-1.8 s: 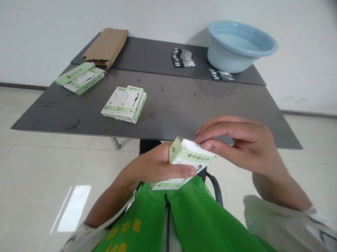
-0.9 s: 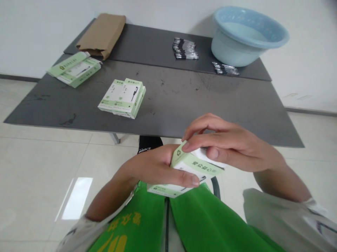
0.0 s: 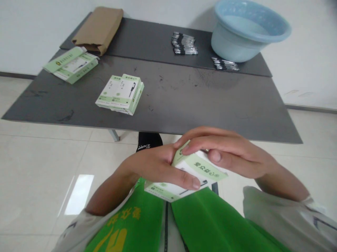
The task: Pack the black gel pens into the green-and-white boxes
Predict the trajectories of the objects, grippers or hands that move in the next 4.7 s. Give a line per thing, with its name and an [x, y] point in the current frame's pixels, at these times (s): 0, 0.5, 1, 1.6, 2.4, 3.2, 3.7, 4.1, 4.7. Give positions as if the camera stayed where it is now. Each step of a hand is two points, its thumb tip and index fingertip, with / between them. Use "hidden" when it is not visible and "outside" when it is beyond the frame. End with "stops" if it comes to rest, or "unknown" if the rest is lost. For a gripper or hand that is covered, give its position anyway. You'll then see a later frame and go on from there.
green-and-white pen box: [187, 173] [189, 176] [191, 173] [189, 170] [179, 176] [181, 170] [188, 157] [189, 153] [183, 156]
left hand: [206, 193]/[205, 186] [209, 196]/[207, 186] [210, 197]/[201, 191] [218, 195]/[208, 176] [200, 188]/[200, 172] [207, 192]/[202, 179] [207, 170]/[202, 155] [206, 169]/[204, 151] [200, 167]/[197, 159]
right hand: [209, 163]/[182, 152] [213, 181]/[180, 158] [237, 216]/[205, 168] [204, 183]/[201, 163] [196, 175]/[187, 166] [201, 185]/[184, 174] [192, 156]/[190, 130] [197, 149]/[193, 147] [205, 154]/[199, 145]

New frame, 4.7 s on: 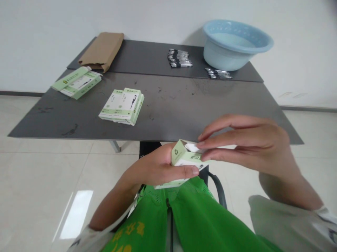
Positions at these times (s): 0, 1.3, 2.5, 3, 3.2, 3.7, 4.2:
green-and-white pen box: [185, 163] [188, 163] [189, 156] [176, 137] [172, 128] [165, 124] [157, 116]
left hand: [203, 174]/[199, 166] [205, 181]/[200, 176] [198, 170]/[205, 152] [185, 145]/[180, 125] [177, 130]/[167, 115] [131, 119]/[130, 111] [113, 113]/[112, 106]
right hand: [206, 160]/[199, 151] [206, 172]/[186, 145] [200, 169]/[194, 121] [179, 142]/[176, 121] [173, 125]/[170, 118] [166, 107]/[163, 109] [155, 102]/[157, 105]

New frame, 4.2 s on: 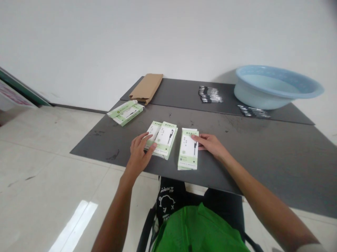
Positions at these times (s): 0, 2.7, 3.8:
green-and-white pen box: [189, 148] [180, 143] [180, 143]
black gel pen: hidden [264, 117] [255, 131]
left hand: [154, 144]/[153, 136] [121, 136]/[125, 138] [137, 120]/[128, 113]
right hand: [191, 136]/[191, 138] [262, 117]/[259, 118] [255, 134]/[252, 133]

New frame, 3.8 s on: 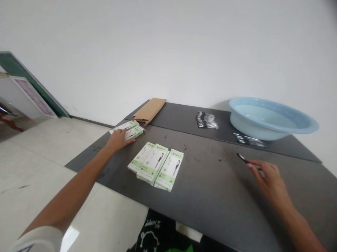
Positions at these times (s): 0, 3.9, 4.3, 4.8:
green-and-white pen box: [127, 130] hidden [174, 210] [186, 206]
right hand: [249, 167]/[248, 166] [252, 154]/[256, 147] [247, 145]/[248, 140] [248, 146]/[248, 141]

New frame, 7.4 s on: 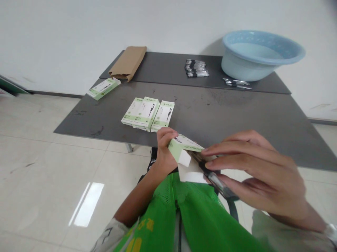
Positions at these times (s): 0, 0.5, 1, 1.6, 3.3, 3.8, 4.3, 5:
green-and-white pen box: [189, 155] [189, 154] [189, 152] [184, 134] [181, 130] [189, 135] [194, 137] [193, 137]
bunch of black gel pens: [212, 175] [201, 161] [196, 155] hidden hidden hidden hidden hidden
bunch of black gel pens: [236, 83] [236, 83] [236, 83] [233, 81] [251, 66] [303, 47] hidden hidden
right hand: [215, 173]/[210, 169] [220, 177]/[213, 167] [244, 119]/[243, 111] [231, 87]/[234, 81] [243, 80]/[234, 84] [262, 93]/[256, 84] unknown

